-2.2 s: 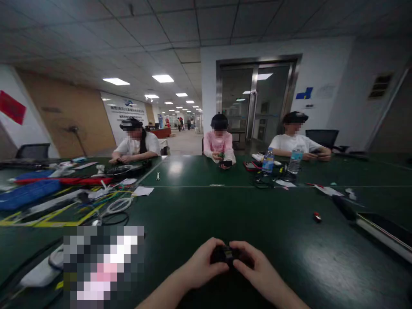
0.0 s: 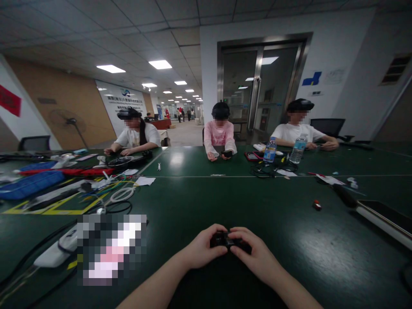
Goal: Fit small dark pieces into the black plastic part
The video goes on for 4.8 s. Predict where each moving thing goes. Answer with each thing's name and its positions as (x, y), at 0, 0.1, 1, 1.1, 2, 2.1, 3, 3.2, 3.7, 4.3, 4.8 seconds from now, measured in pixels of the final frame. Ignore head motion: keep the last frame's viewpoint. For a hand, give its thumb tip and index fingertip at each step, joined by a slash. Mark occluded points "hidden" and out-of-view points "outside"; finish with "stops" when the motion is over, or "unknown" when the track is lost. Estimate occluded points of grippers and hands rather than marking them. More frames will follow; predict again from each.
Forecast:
small dark piece: (230, 241) (230, 241) (230, 243) (230, 243) (230, 241) (230, 241) (230, 242) (230, 242) (238, 230) (251, 220) (255, 216)
right hand: (233, 249)/(227, 240) (233, 248)/(227, 240) (233, 249)/(228, 241) (233, 249)/(228, 240) (233, 246)/(228, 238) (233, 247)/(228, 238) (234, 248)/(228, 240) (234, 248)/(227, 240) (240, 234)/(236, 227) (252, 222)/(249, 212) (256, 219)/(255, 210)

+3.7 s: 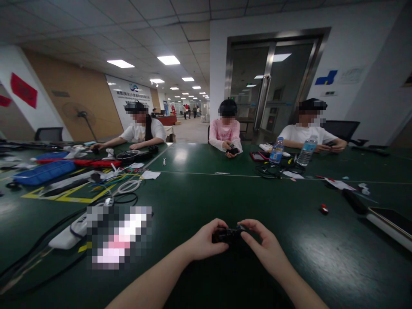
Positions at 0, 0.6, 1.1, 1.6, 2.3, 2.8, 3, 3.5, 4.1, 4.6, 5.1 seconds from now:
small dark piece: (240, 228) (255, 219) (258, 215) (257, 216) (246, 222) (233, 233) stops
left hand: (226, 250)/(229, 231) (226, 249)/(229, 229) (226, 248)/(230, 228) (226, 249)/(229, 229) (226, 246)/(228, 231) (226, 245)/(228, 230) (226, 245)/(229, 230) (226, 245)/(229, 231) (225, 245)/(228, 225) (223, 241)/(228, 225) (223, 242)/(228, 227)
right hand: (243, 232)/(239, 225) (255, 221)/(253, 211) (260, 218)/(258, 210) (259, 220)/(257, 211) (247, 228)/(245, 219) (238, 238)/(233, 229) (234, 244)/(228, 236) (235, 243)/(228, 236) (239, 246)/(230, 235) (238, 242)/(233, 229) (238, 243)/(234, 229)

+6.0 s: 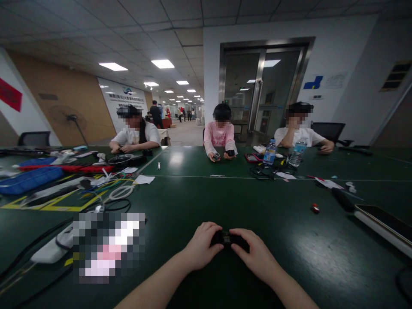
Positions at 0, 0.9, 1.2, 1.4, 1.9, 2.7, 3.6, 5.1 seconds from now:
right hand: (234, 245)/(229, 232) (231, 250)/(225, 239) stops

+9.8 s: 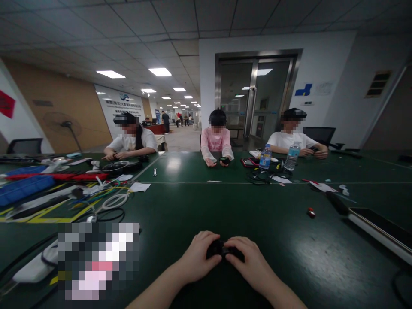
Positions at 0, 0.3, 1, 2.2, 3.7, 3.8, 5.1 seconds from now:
small dark piece: (225, 250) (225, 251) (225, 252) (225, 250) (226, 243) (233, 237) (260, 222)
right hand: (228, 255)/(223, 248) (228, 257)/(223, 247) (228, 257)/(223, 247) (228, 257)/(223, 249) (231, 247)/(226, 239) (234, 240)/(231, 233) (261, 223)/(259, 218)

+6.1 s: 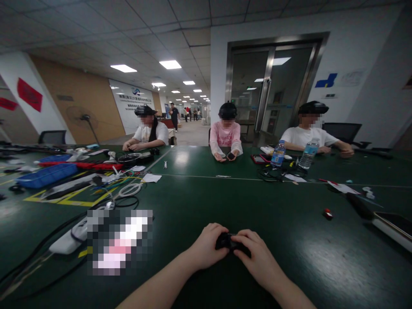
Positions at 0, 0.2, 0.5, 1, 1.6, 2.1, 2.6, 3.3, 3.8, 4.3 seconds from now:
right hand: (238, 251)/(229, 240) (242, 250)/(234, 232) (241, 246)/(236, 232) (240, 248)/(233, 242) (239, 248)/(233, 238) (237, 253)/(230, 239) stops

